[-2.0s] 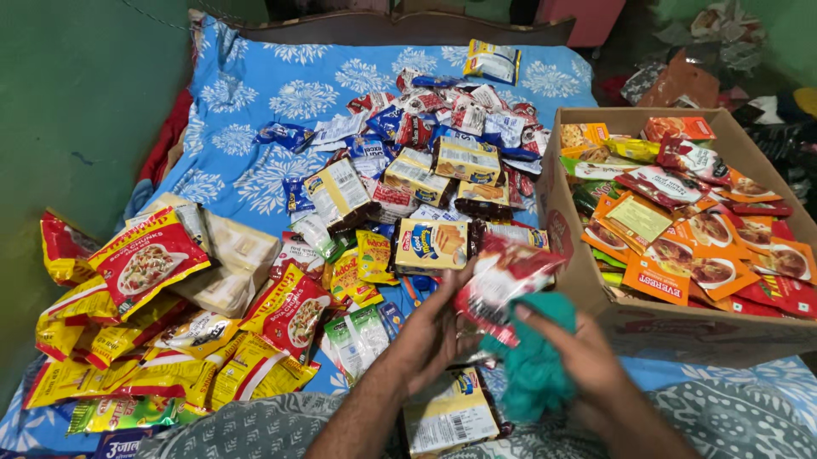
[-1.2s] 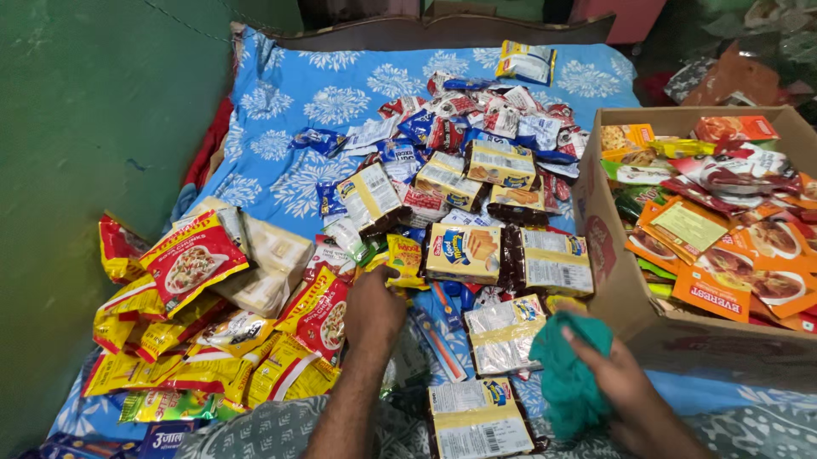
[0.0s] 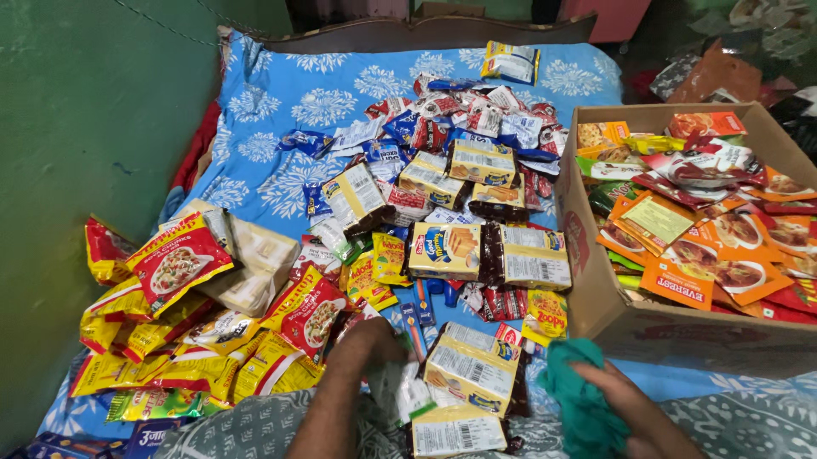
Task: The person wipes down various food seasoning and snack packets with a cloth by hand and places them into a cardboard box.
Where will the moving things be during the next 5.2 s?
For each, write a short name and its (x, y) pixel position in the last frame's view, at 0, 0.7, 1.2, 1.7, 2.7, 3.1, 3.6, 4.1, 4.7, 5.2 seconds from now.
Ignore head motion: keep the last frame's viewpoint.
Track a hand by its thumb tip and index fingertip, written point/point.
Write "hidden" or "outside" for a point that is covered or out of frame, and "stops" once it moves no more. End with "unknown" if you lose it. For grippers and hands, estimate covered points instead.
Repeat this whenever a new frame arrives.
teal cloth: (581, 398) (458, 325) (468, 315) (514, 360) (512, 367) (560, 363) (555, 340) (511, 395) (534, 373) (506, 382)
green and white spice packet: (406, 389) (448, 291) (450, 301) (456, 329) (451, 310) (495, 298) (589, 171) stops
cream and brown biscuit pack: (474, 368) (474, 368) (474, 368) (474, 368) (474, 368) (474, 368) (474, 368) (430, 391) (454, 382) (434, 386)
left hand: (412, 367)/(389, 346) (405, 293)/(465, 299) (439, 309)/(478, 301) (440, 296)/(488, 296) (433, 298)/(471, 282) (466, 314)/(487, 305) (404, 303)/(402, 297) (424, 346)/(407, 335) (441, 404)/(426, 376) (424, 322)/(407, 328)
right hand: (574, 367)/(563, 365) (439, 342)/(433, 313) (453, 335)/(455, 304) (542, 304)/(504, 302) (523, 298)/(503, 301) (566, 306)/(537, 314) (560, 312)/(539, 309) (508, 432)/(496, 367) (515, 370)/(524, 341) (500, 394)/(499, 343)

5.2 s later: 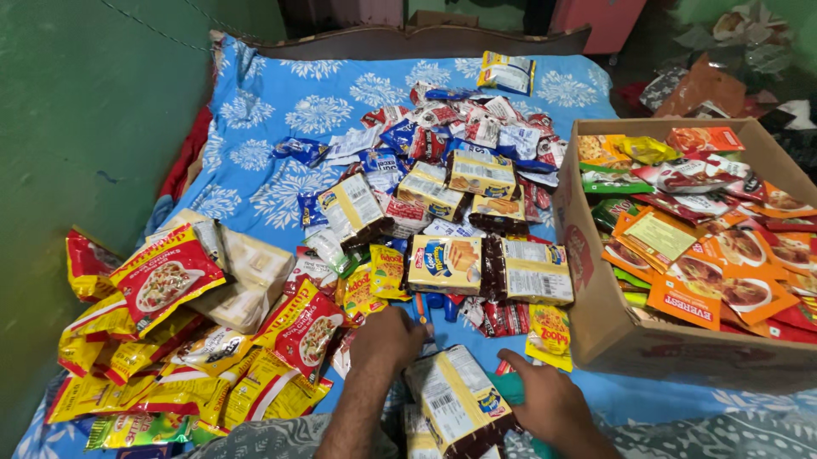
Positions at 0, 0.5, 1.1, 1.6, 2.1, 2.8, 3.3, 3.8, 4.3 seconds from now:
teal cloth: (513, 393) (516, 333) (466, 296) (511, 291) (536, 335) (548, 341) (499, 352) (525, 384) (745, 336)
small red and white box: (504, 366) (439, 333) (453, 339) (487, 449) (503, 415) (499, 343) (488, 353) (492, 354) (702, 290)
left hand: (430, 332)/(412, 338) (401, 292)/(470, 284) (387, 296)/(470, 303) (463, 309)/(486, 317) (486, 442)/(491, 404) (496, 336)/(516, 314) (434, 299)/(511, 316) (487, 328)/(499, 322) (427, 285)/(435, 288)
right hand: (507, 405)/(505, 352) (529, 305)/(509, 291) (472, 291)/(467, 279) (527, 275)/(517, 268) (545, 311)/(541, 298) (546, 343)/(537, 322) (496, 321)/(489, 317) (522, 326)/(515, 338) (708, 291)/(732, 272)

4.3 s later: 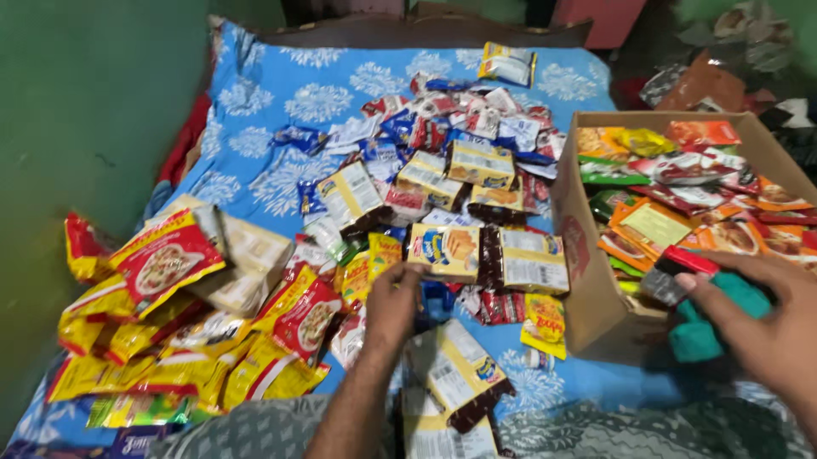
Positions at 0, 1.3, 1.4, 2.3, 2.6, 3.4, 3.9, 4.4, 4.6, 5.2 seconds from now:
teal cloth: (715, 319) (566, 400) (566, 391) (484, 280) (423, 306) (477, 271) (546, 342) (516, 320) (488, 341) (482, 308)
small red and white box: (677, 275) (618, 279) stops
red and white spice packet: (349, 339) (389, 317) (399, 306) (455, 325) (462, 287) (466, 342) (484, 319) (469, 303) (468, 282) (494, 280)
left hand: (417, 272)/(424, 275) (378, 315)/(365, 307) (402, 304)/(387, 305) (437, 277)/(476, 271) (381, 275)/(465, 273) (450, 286)/(491, 286) (463, 282)/(487, 285) (440, 280)/(461, 285) (437, 279)/(475, 290) (402, 282)/(469, 284)
right hand: (683, 276)/(705, 259) (555, 367)/(564, 359) (561, 375)/(556, 337) (483, 271)/(466, 242) (413, 333)/(410, 293) (475, 274)/(476, 247) (541, 283)/(502, 295) (483, 315)/(499, 301) (460, 340)/(459, 323) (444, 318)/(434, 285)

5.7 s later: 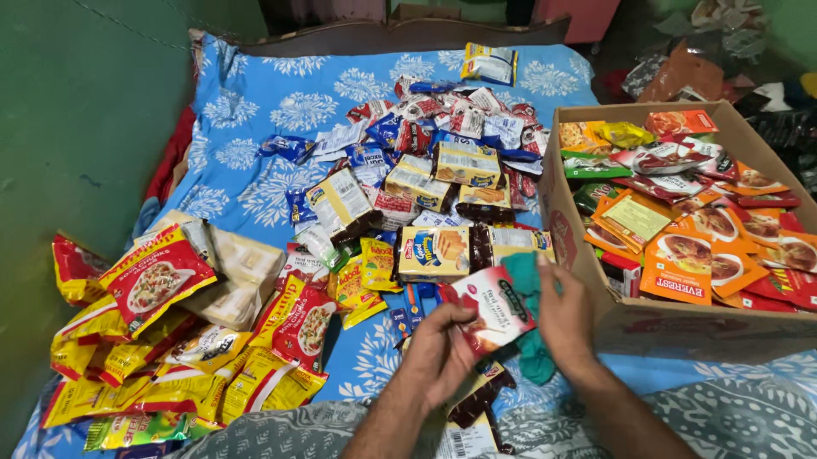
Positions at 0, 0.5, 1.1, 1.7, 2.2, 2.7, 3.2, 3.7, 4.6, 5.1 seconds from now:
teal cloth: (530, 312) (540, 379) (666, 309) (526, 355) (516, 358) (461, 255) (441, 329) (482, 276) (436, 284) (500, 370)
red and white spice packet: (489, 310) (453, 294) (716, 194) (723, 227) stops
yellow seasoning sachet: (536, 312) (536, 312) (536, 312) (531, 311) (493, 302) (470, 332) (432, 292) (461, 325) (450, 308) (445, 300)
cream and brown biscuit pack: (475, 386) (475, 386) (475, 386) (483, 399) (465, 402) stops
left hand: (465, 303)/(483, 294) (422, 285)/(435, 285) (444, 298)/(434, 293) (465, 359)/(445, 350) (459, 286)/(480, 287) (439, 280)/(493, 284) (400, 282)/(464, 290) (440, 281)/(486, 288) (430, 283)/(462, 278) (429, 264)/(444, 252)
right hand: (538, 261)/(537, 262) (514, 332)/(510, 339) (699, 253)/(663, 253) (503, 341)/(532, 296) (513, 328)/(518, 304) (470, 265)/(472, 245) (442, 373)/(428, 335) (484, 270)/(486, 246) (428, 317)/(424, 275) (502, 325)/(494, 312)

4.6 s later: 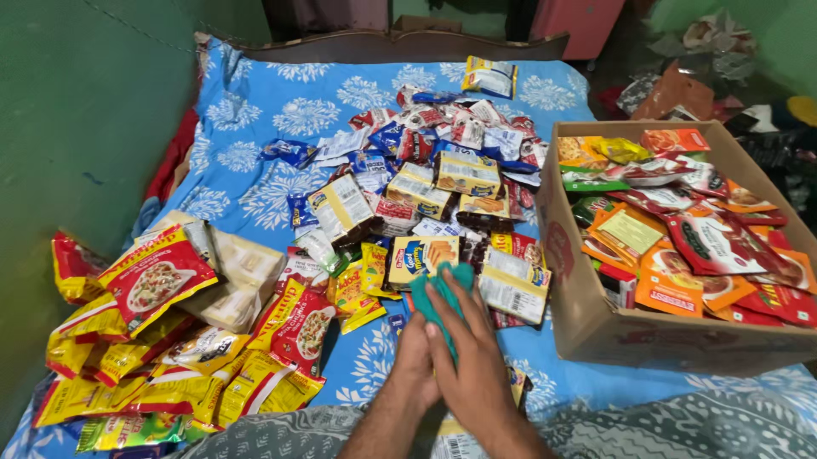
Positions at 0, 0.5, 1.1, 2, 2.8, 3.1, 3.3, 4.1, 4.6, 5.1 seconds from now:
teal cloth: (440, 296) (502, 383) (543, 384) (459, 369) (489, 403) (498, 388) (539, 400) (516, 385) (499, 381) (539, 376)
yellow seasoning sachet: (453, 319) (449, 311) (461, 313) (445, 318) (447, 312) (477, 332) (528, 312) (724, 247) stops
yellow seasoning sachet: (354, 297) (354, 297) (354, 297) (354, 297) (354, 297) (354, 297) (354, 297) (354, 297) (357, 296) (395, 295)
cream and brown biscuit pack: (511, 386) (511, 386) (511, 386) (511, 386) (511, 386) (511, 386) (511, 386) (511, 386) (471, 401) (504, 421)
left hand: (433, 295)/(465, 291) (433, 276)/(448, 265) (425, 285)/(476, 279) (416, 293)/(459, 294) (415, 282)/(464, 280) (450, 289)/(475, 273) (464, 290)/(490, 275) (442, 322)/(441, 321) (381, 329)/(343, 293) (370, 285)/(383, 277)
right hand: (432, 328)/(429, 286) (504, 338)/(496, 325) (530, 332)/(521, 333) (470, 383)/(463, 370) (489, 366)/(489, 363) (463, 396)/(494, 326) (533, 348)/(546, 325) (514, 353)/(525, 332) (506, 454)/(495, 361) (554, 352)/(540, 344)

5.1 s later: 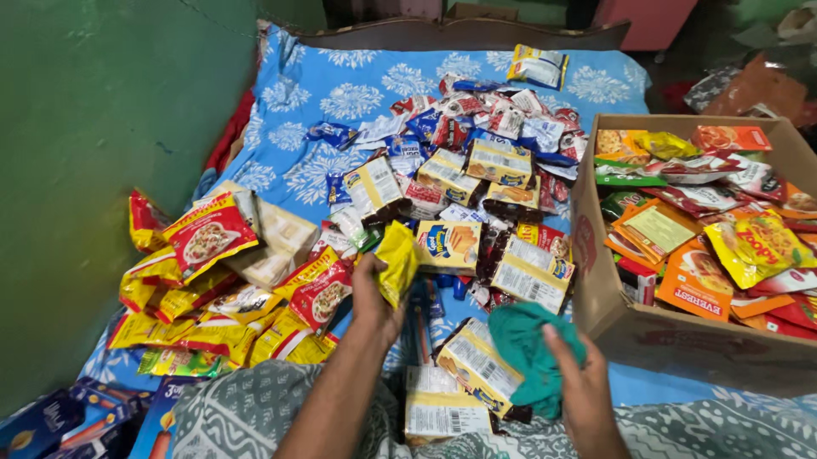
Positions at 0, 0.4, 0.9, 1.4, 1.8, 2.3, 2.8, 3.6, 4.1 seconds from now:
teal cloth: (534, 354) (525, 331) (485, 334) (453, 330) (516, 311) (448, 307) (527, 321) (481, 334) (431, 311)
yellow seasoning sachet: (396, 261) (447, 310) (448, 325) (455, 318) (460, 313) (461, 310) (462, 306) (440, 321) (454, 292)
left hand: (382, 256)/(396, 250) (464, 312)/(471, 287) (466, 342)/(486, 313) (420, 287)/(473, 292) (442, 285)/(478, 287) (418, 283)/(464, 283) (435, 274)/(487, 275) (428, 273)/(470, 286) (391, 285)/(451, 299)
right hand: (550, 332)/(539, 325) (556, 317)/(549, 296) (473, 308)/(476, 280) (438, 322)/(444, 300) (533, 270)/(531, 272) (431, 314)/(436, 292) (558, 271)/(512, 272) (469, 333)/(474, 311) (428, 342)/(422, 316)

